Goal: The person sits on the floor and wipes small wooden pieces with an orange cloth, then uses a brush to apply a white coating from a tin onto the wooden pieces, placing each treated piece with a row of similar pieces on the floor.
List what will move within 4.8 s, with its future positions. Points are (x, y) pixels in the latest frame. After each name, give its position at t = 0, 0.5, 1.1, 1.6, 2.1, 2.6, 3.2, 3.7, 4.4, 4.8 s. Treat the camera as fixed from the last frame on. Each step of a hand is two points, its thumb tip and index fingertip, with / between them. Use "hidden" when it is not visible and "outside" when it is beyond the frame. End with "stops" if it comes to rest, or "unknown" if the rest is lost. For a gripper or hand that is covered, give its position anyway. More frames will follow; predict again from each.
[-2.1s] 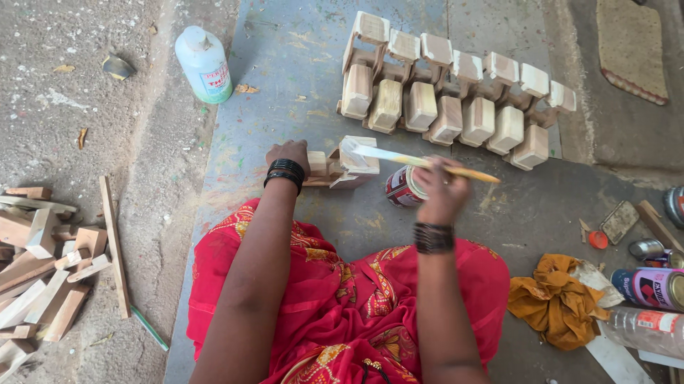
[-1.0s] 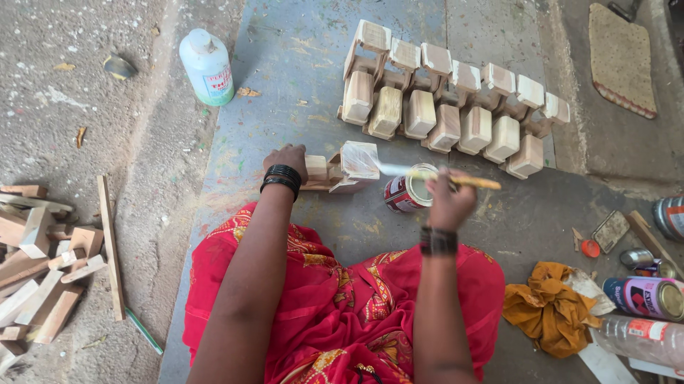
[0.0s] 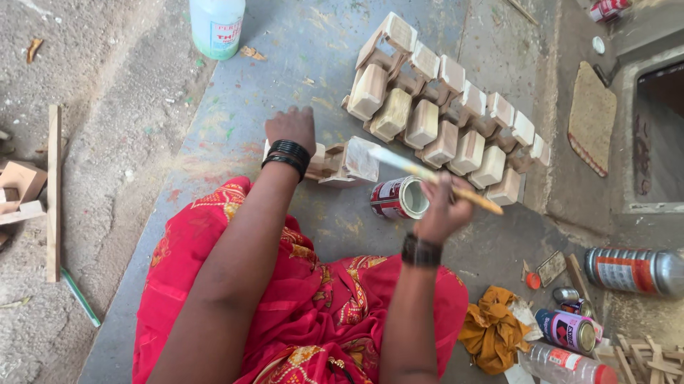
paintbrush with orange handle: (436, 179) (431, 178) (424, 195) (441, 174) (458, 171) (443, 184) (434, 206) (430, 203) (419, 210) (429, 206)
wooden toy vehicle body: (322, 163) (325, 163) (325, 162) (327, 159) (341, 161) (347, 164) (347, 162) (347, 161) stops
left hand: (302, 130)/(304, 120) (312, 134)/(314, 122) (306, 140)/(309, 128) (305, 154)/(301, 131) (326, 171)/(339, 137) (346, 174)/(354, 139) (350, 175)/(353, 142) (349, 172)/(353, 138) (344, 174)/(346, 137) (343, 175)/(346, 135)
right hand: (442, 177)/(444, 178) (439, 178)/(442, 178) (443, 193)/(447, 193) (456, 171)/(459, 169) (469, 168)/(473, 168) (441, 183)/(445, 185) (433, 190)/(437, 193) (431, 206)/(437, 205) stops

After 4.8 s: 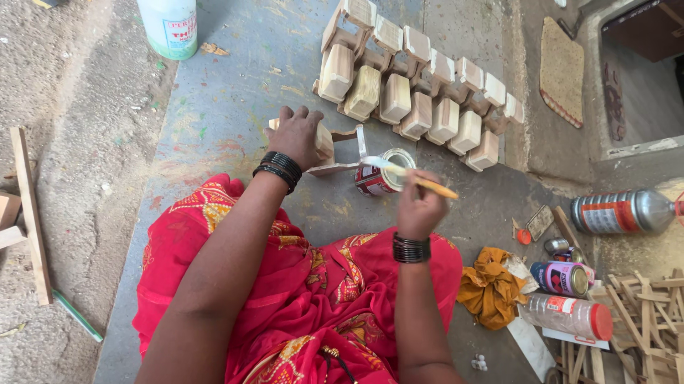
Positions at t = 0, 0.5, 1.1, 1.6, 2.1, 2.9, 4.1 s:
paintbrush with orange handle: (409, 176) (391, 178) (327, 214) (347, 204) (381, 185) (368, 193) (412, 183)
wooden toy vehicle body: (320, 143) (320, 143) (326, 142) (325, 142) (325, 142) (330, 143) (299, 142)
left hand: (323, 158)/(320, 119) (319, 154)/(317, 118) (330, 159)/(324, 126) (330, 157)/(323, 127) (329, 160)/(321, 126) (335, 158)/(327, 126) (264, 131)/(267, 109)
right hand: (409, 176)/(414, 175) (391, 177)/(393, 175) (329, 222)/(327, 211) (346, 206)/(346, 201) (373, 187)/(375, 184) (359, 211)/(357, 201) (407, 180)/(411, 177)

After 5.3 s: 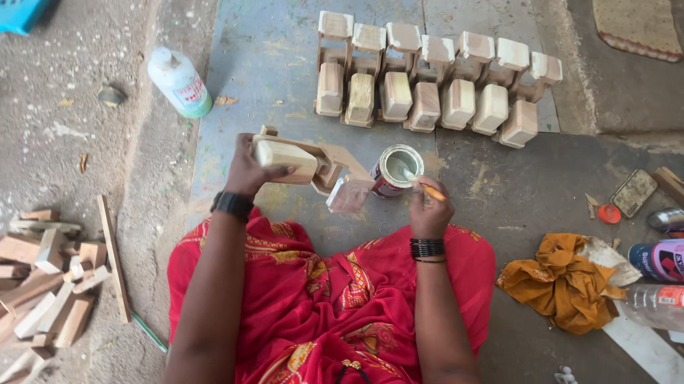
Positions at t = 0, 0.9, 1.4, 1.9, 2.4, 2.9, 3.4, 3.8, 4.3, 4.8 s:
paintbrush with orange handle: (423, 186) (433, 162) (416, 154) (414, 167) (385, 166) (357, 151) (350, 162) (392, 170) (446, 177) (485, 191)
wooden toy vehicle body: (312, 171) (308, 149) (311, 150) (305, 154) (307, 153) (313, 147) (310, 143) (307, 141) (309, 147) (312, 140)
left hand: (290, 171)/(262, 139) (296, 166)/(263, 114) (298, 172)/(267, 116) (287, 178)/(254, 122) (299, 173)/(267, 122) (312, 167)/(284, 118) (316, 165)/(287, 114) (315, 161)/(282, 111) (314, 162)/(280, 117) (312, 156)/(268, 112)
right hand: (419, 183)/(423, 180) (456, 169)/(454, 168) (428, 148)/(432, 147) (421, 156)/(428, 156) (375, 159)/(384, 155) (354, 157)/(360, 152) (348, 163)/(350, 153) (393, 167)/(395, 163) (442, 175)/(445, 173) (499, 193)/(498, 192)

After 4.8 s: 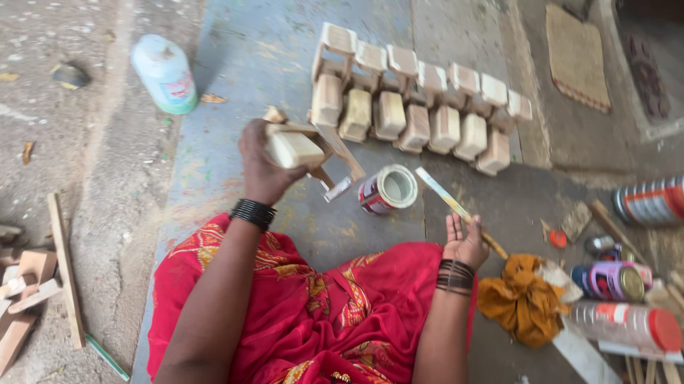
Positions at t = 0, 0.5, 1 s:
paintbrush with orange handle: (461, 212) (404, 149) (430, 156)
wooden toy vehicle body: (310, 153) (328, 154) (321, 153)
left hand: (307, 168)/(268, 120) (326, 175)/(294, 124) (308, 180)/(272, 124)
right hand: (474, 216)/(471, 214) (421, 151)/(420, 153) (441, 153)/(444, 154)

